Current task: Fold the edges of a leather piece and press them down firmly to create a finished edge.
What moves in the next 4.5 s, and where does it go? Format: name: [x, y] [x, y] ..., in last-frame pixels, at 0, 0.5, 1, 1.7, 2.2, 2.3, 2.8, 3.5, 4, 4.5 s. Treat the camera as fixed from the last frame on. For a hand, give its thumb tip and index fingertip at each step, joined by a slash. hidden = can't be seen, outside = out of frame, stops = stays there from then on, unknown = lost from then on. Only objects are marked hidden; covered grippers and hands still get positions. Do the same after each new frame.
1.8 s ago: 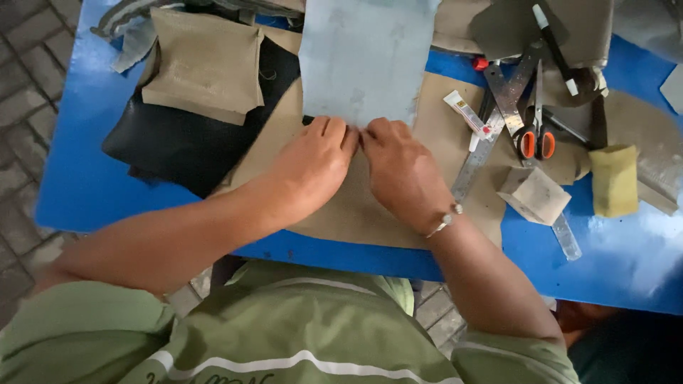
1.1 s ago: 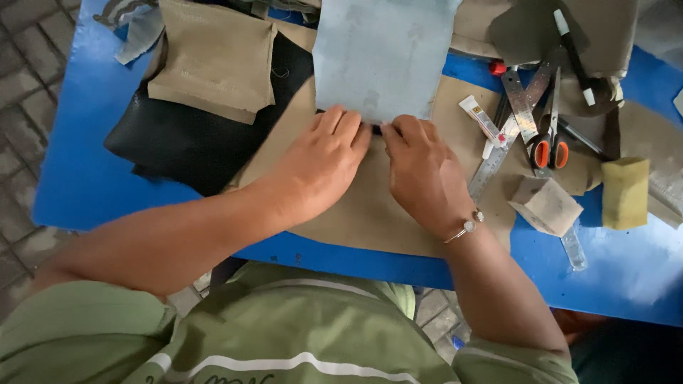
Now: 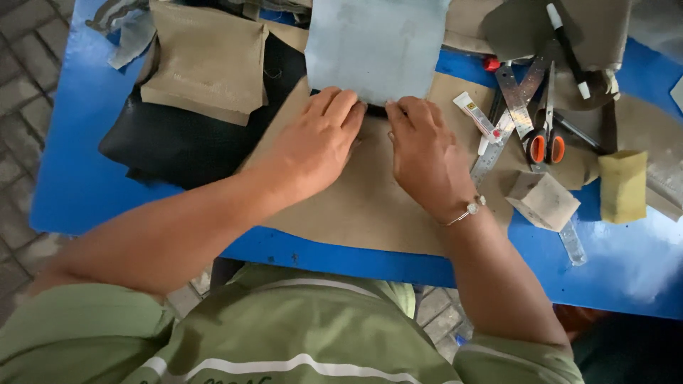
black leather piece with pale blue-grey backing: [375, 45] [375, 44] [374, 62] [373, 61] [375, 56] [375, 59] [376, 79] [376, 73] [376, 71] [377, 84]
left hand: [352, 136]/[357, 115] [349, 113]/[357, 102] [338, 127]/[339, 134] [326, 120]/[339, 115] [317, 112]/[337, 109] [317, 113]/[335, 113] [330, 125]/[337, 130] [333, 109]/[334, 120] [337, 112]/[344, 110] [339, 122]/[344, 124]
right hand: [394, 134]/[391, 111] [413, 118]/[396, 104] [412, 134]/[399, 135] [410, 127]/[405, 120] [417, 119]/[401, 110] [417, 123]/[407, 122] [406, 139]/[406, 142] [398, 135]/[393, 126] [392, 138]/[394, 120] [396, 141]/[398, 128]

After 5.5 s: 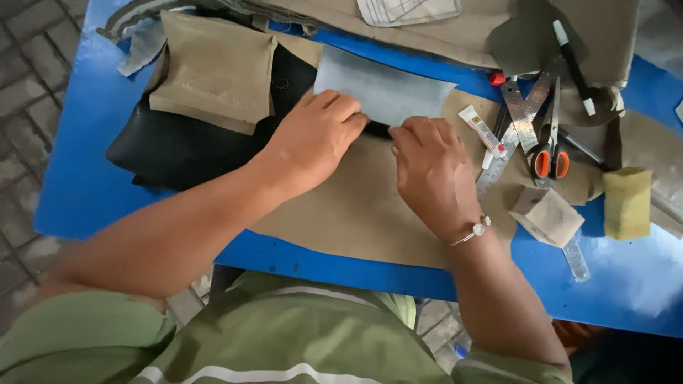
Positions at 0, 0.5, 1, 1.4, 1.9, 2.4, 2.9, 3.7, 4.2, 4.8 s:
black leather piece with pale blue-grey backing: [382, 97] [381, 98] [377, 111] [379, 108] [379, 119] [380, 117] [380, 108] [372, 132] [383, 133] [387, 65]
left hand: [346, 128]/[352, 128] [346, 117]/[350, 124] [346, 140]/[354, 145] [345, 137]/[359, 137] [352, 128]/[360, 129] [344, 127]/[360, 114] [345, 109]/[360, 91] [367, 162]/[374, 124] [356, 130]/[362, 115] [345, 111]/[344, 109]
right hand: [395, 147]/[395, 137] [407, 137]/[394, 127] [406, 142]/[397, 136] [395, 147]/[392, 132] [402, 147]/[394, 124] [413, 133]/[398, 121] [409, 127]/[411, 115] [390, 151]/[385, 118] [417, 139]/[416, 125] [401, 129]/[406, 115]

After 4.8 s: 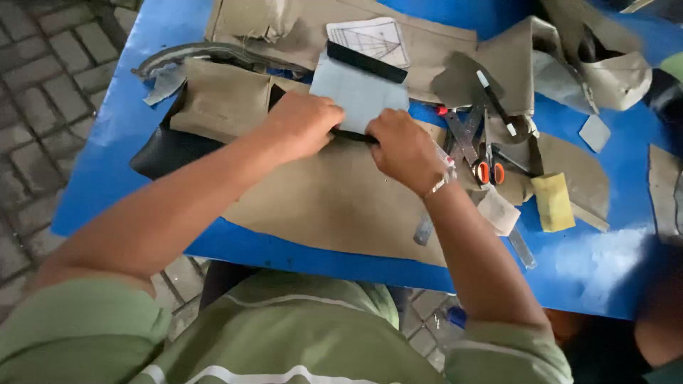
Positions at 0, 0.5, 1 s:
black leather piece with pale blue-grey backing: [360, 92] [383, 52] [349, 105]
left hand: [329, 126]/[329, 125] [345, 54]/[353, 63] [315, 150]/[311, 158]
right hand: [374, 141]/[376, 130] [415, 74]/[413, 74] [378, 172]/[365, 166]

